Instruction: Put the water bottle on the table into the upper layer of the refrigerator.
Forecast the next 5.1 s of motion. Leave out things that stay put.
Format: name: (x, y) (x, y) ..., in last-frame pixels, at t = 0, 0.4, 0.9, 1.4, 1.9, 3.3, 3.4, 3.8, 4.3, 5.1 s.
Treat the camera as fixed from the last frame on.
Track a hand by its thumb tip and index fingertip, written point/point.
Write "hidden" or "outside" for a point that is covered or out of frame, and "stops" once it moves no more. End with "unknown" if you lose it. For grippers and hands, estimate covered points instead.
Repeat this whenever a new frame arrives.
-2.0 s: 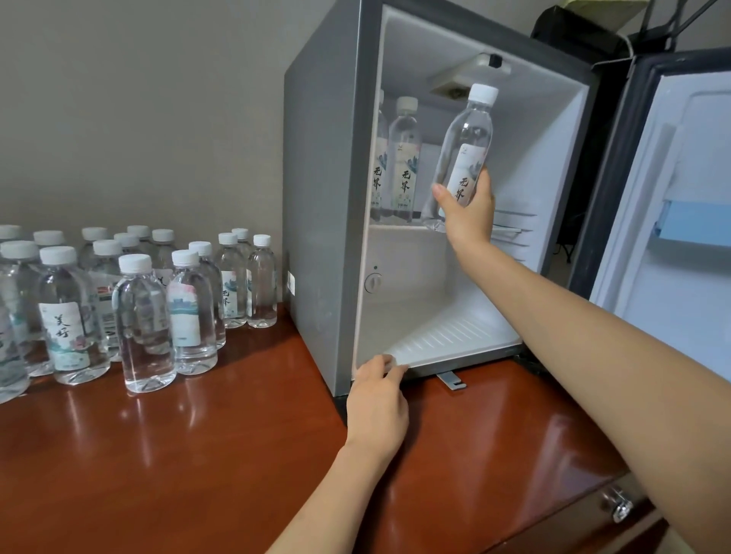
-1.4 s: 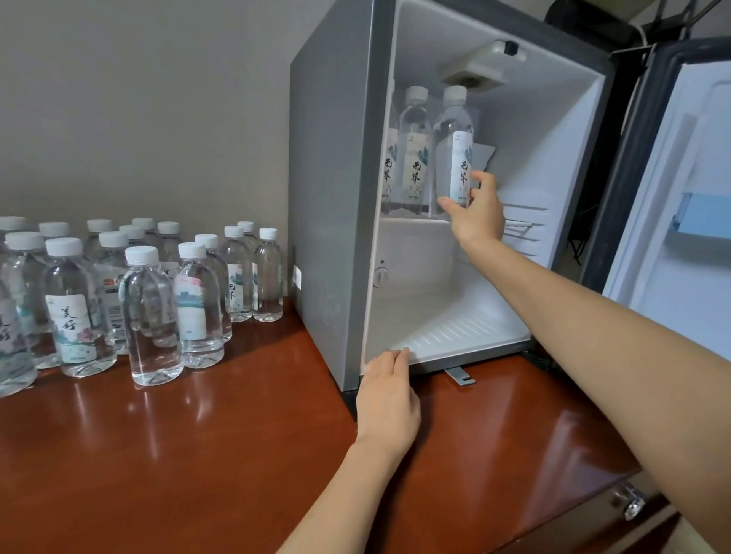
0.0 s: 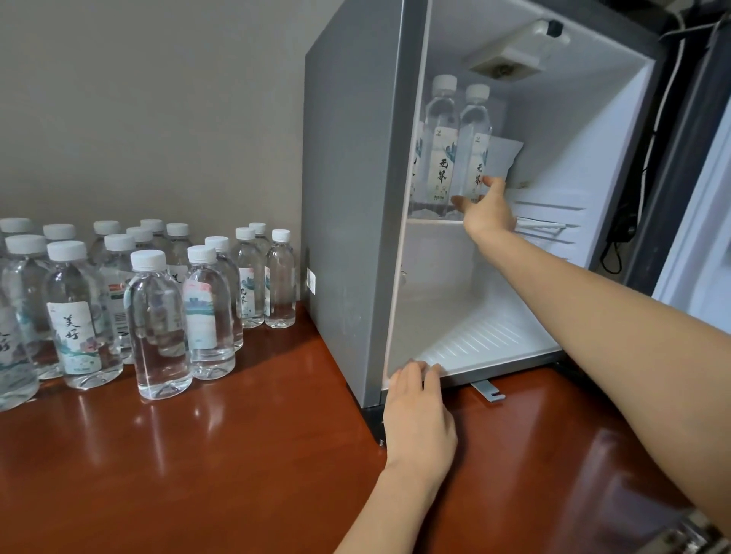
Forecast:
clear water bottle with white cap: (280, 280) (280, 280) (280, 280) (280, 280) (280, 280) (285, 273) (285, 273) (284, 277) (288, 296) (288, 336)
left hand: (443, 428)/(446, 384) (435, 413)/(439, 373) (354, 416)/(361, 390) (224, 424)/(235, 398) (246, 398)/(258, 378) (258, 380)/(257, 353) (258, 379)/(257, 354) (259, 381)/(258, 357) (259, 389)/(252, 355) (280, 407)/(275, 362)
right hand: (461, 191)/(484, 181) (477, 225)/(494, 206) (416, 375)/(409, 358) (303, 406)/(286, 409) (284, 358)/(275, 353) (267, 290)/(295, 293) (266, 295)/(294, 296) (267, 305)/(296, 305) (269, 331)/(298, 325) (267, 385)/(295, 350)

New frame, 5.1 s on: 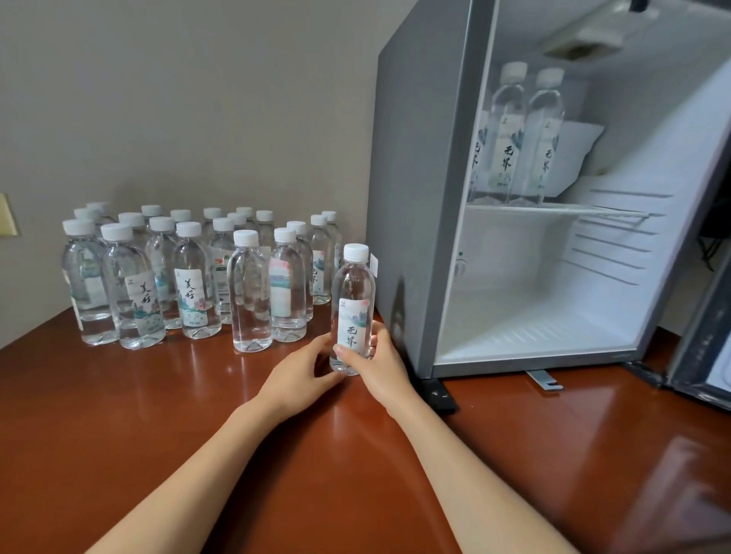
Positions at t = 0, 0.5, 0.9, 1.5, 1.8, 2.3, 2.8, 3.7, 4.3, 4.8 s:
clear water bottle with white cap: (353, 308) (350, 315) (354, 321) (380, 302) (403, 296) (426, 293) (440, 308) (577, 315) (589, 310) (553, 309)
left hand: (343, 369)/(341, 332) (352, 373)/(336, 349) (350, 379)/(330, 357) (377, 368)/(366, 338) (380, 371)/(380, 332) (386, 383)/(389, 329) (384, 387)/(392, 334) (484, 384)/(500, 343) (486, 394)/(499, 356) (491, 399)/(494, 352)
right hand: (333, 349)/(358, 323) (321, 349)/(343, 328) (322, 353)/(343, 333) (348, 330)/(370, 326) (366, 320)/(384, 319) (390, 312)/(396, 318) (407, 322)/(410, 332) (533, 327)/(532, 336) (543, 317)/(559, 325) (494, 333)/(545, 320)

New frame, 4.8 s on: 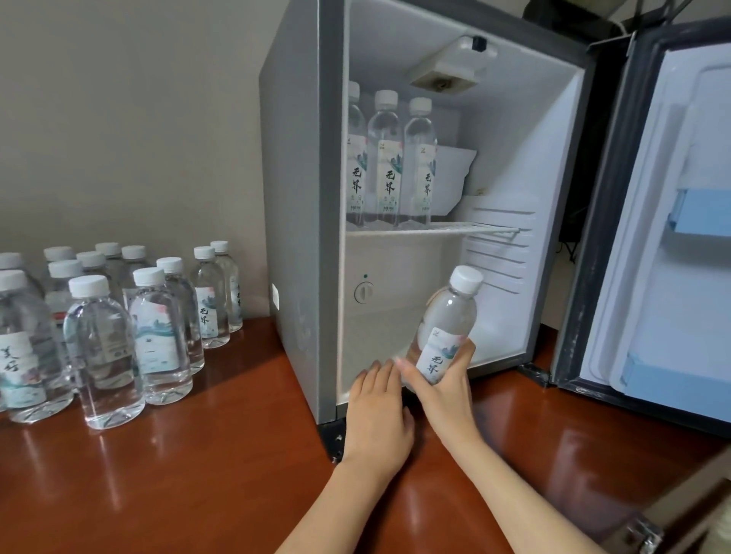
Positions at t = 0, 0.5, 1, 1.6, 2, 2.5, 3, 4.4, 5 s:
clear water bottle with white cap: (442, 331) (438, 319) (477, 167) (469, 155) (448, 165) stops
left hand: (400, 429)/(400, 378) (395, 432)/(395, 387) (402, 441)/(404, 393) (407, 445)/(405, 393) (404, 441)/(403, 392) (407, 434)/(406, 392) (407, 433)/(405, 390) (403, 438)/(406, 391) (364, 423)/(369, 385)
right hand: (394, 360)/(442, 339) (398, 357)/(431, 332) (427, 212)/(472, 190) (434, 203)/(490, 170) (436, 202)/(464, 187) (440, 205)/(471, 197) (440, 203)/(460, 199) (450, 237)/(459, 218) (382, 377)/(358, 372)

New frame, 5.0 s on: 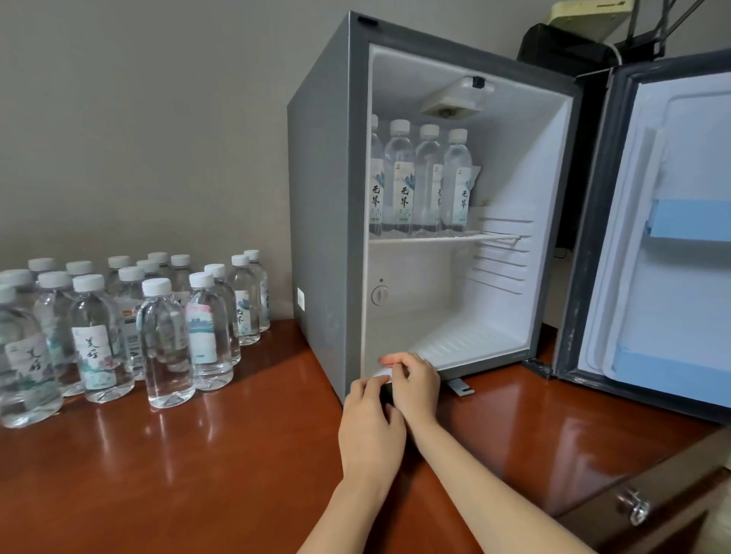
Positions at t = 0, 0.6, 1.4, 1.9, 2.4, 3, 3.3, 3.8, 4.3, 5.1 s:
clear water bottle with white cap: (243, 300) (243, 300) (243, 300) (243, 300) (243, 300) (243, 300) (243, 300) (245, 299) (246, 302) (260, 341)
left hand: (385, 403)/(389, 372) (357, 392)/(370, 378) (223, 439)/(245, 422) (86, 468)/(110, 444) (99, 420)/(114, 403) (223, 398)/(231, 377) (236, 381)/(237, 344) (238, 371)/(235, 328) (240, 362)/(228, 329) (257, 383)/(248, 356)
right hand: (399, 367)/(378, 362) (376, 373)/(368, 373) (281, 407)/(267, 413) (164, 429)/(147, 438) (175, 389)/(163, 394) (265, 355)/(259, 352) (261, 335)/(264, 328) (238, 318)/(260, 312) (233, 315)/(252, 316) (255, 352)/(260, 359)

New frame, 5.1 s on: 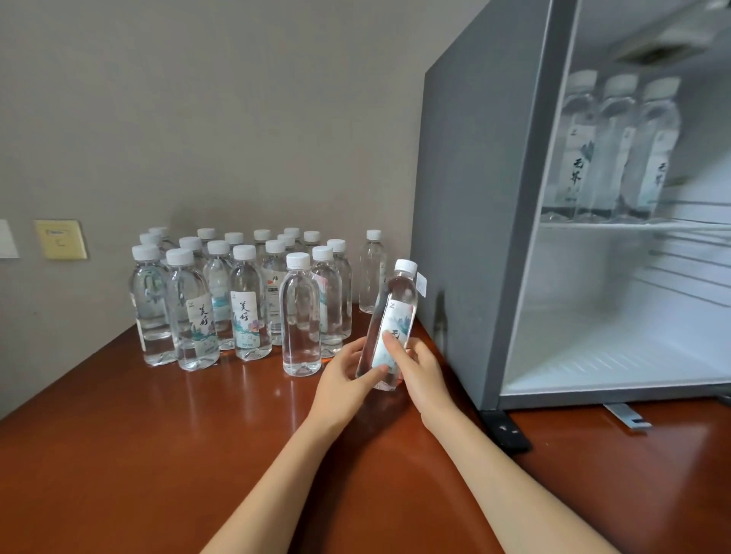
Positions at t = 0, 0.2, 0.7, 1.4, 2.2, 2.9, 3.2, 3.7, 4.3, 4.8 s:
clear water bottle with white cap: (392, 326) (391, 335) (385, 345) (455, 371) (699, 390) outside outside outside outside outside
left hand: (387, 369)/(376, 340) (393, 377)/(382, 350) (399, 384)/(395, 357) (469, 427)/(452, 368) (682, 434)/(656, 400) (664, 429)/(630, 379) (646, 445)/(623, 390) (648, 442)/(624, 388) (655, 446)/(630, 392) (649, 450)/(624, 392)
right hand: (384, 336)/(386, 343) (381, 353)/(384, 352) (372, 366)/(378, 350) (437, 376)/(432, 357) (671, 377)/(655, 378) (681, 389)/outside (706, 385)/outside (688, 385)/(724, 364) (698, 179)/outside (710, 176)/outside

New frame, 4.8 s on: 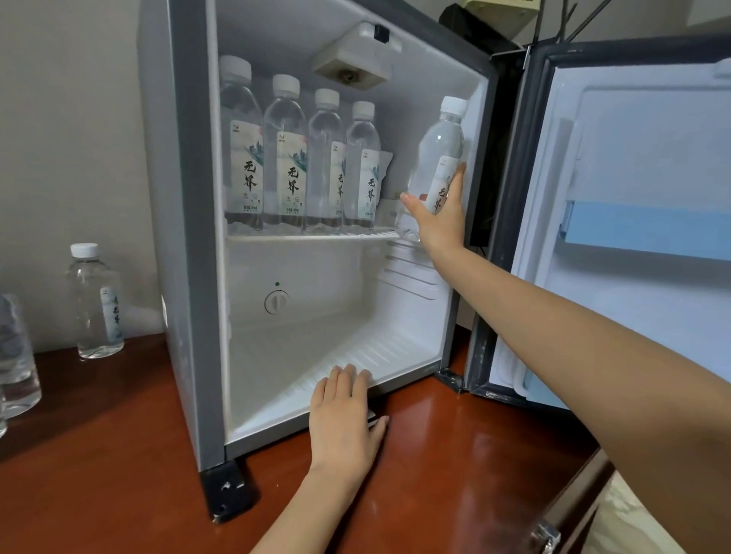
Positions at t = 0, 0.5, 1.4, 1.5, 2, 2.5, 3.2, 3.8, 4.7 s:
clear water bottle with white cap: (434, 169) (418, 168) (394, 170) (392, 171) (392, 170) (392, 170) (392, 170) hidden hidden
left hand: (383, 441)/(364, 391) (378, 445)/(363, 392) (381, 444)/(365, 393) (382, 445)/(365, 394) (381, 444)/(366, 394) (377, 458)/(372, 402) (264, 468)/(278, 463) outside outside
right hand: (400, 192)/(463, 163) (397, 189)/(446, 163) (388, 211)/(414, 200) (390, 220)/(401, 213) (403, 217)/(405, 216) (385, 240)/(388, 225) (261, 378)/(234, 387) outside outside

